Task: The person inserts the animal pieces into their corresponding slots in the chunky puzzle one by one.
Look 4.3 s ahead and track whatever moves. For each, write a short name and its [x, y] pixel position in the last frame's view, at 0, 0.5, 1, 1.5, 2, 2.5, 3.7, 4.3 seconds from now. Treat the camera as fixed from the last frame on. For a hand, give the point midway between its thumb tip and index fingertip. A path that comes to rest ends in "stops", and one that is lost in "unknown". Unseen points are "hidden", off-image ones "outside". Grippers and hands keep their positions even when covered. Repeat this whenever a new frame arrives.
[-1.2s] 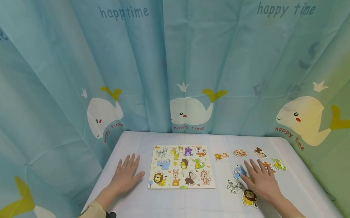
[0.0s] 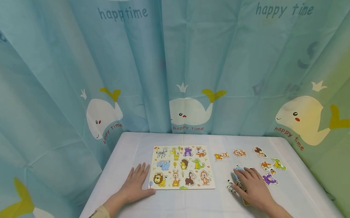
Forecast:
zebra puzzle piece: [231, 187] [231, 187] [232, 186] [232, 187] [231, 186] [231, 186] [223, 170] [185, 156]
right hand: [233, 179] [232, 184] [233, 188] [234, 190] [234, 189] [233, 189] [224, 172] [187, 157]

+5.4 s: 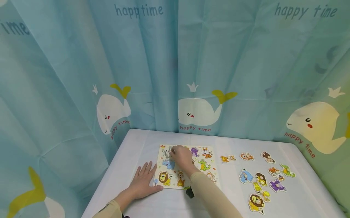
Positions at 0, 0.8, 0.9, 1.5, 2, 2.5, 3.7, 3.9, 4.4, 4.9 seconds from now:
right hand: [171, 153] [168, 153] [167, 153] [167, 153] [167, 153] [176, 147] [226, 144] [232, 145] [245, 150] [254, 171]

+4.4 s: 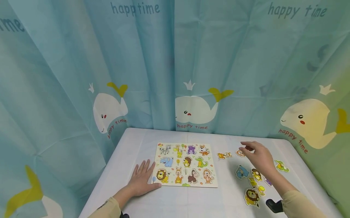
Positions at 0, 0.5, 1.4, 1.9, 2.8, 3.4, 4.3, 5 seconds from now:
yellow giraffe puzzle piece: [258, 187] [258, 187] [254, 183] [254, 182] [250, 180] [230, 188] stops
right hand: [241, 147] [249, 167] [257, 190] [256, 189] [254, 187] [233, 191] [232, 187] [232, 187]

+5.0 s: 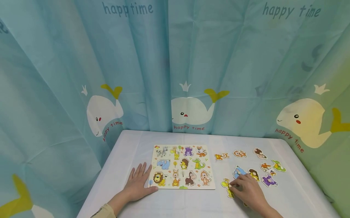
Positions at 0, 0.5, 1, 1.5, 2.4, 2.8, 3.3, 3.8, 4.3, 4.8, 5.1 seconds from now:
yellow giraffe puzzle piece: [228, 187] [228, 180] [213, 166] [196, 160] [177, 154] stops
right hand: [230, 189] [230, 181] [215, 166] [198, 160] [181, 152] [179, 152] [177, 153] [177, 153] [177, 153] [176, 153] [181, 149]

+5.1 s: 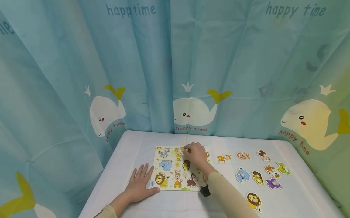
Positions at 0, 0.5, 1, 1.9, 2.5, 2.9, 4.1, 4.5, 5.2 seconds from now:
right hand: [183, 150] [216, 145] [242, 153] [274, 182] [275, 184] stops

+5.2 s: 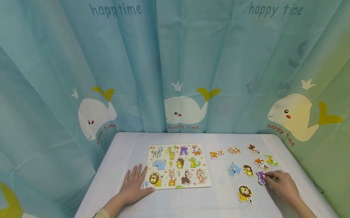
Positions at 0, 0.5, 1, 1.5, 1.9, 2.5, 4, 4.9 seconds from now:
purple hippo puzzle piece: [262, 177] [243, 163] [224, 156] [211, 153] [203, 152] [196, 151] [183, 151] [183, 150]
right hand: [264, 177] [244, 164] [226, 156] [213, 153] [204, 153] [197, 152] [185, 151] [184, 151]

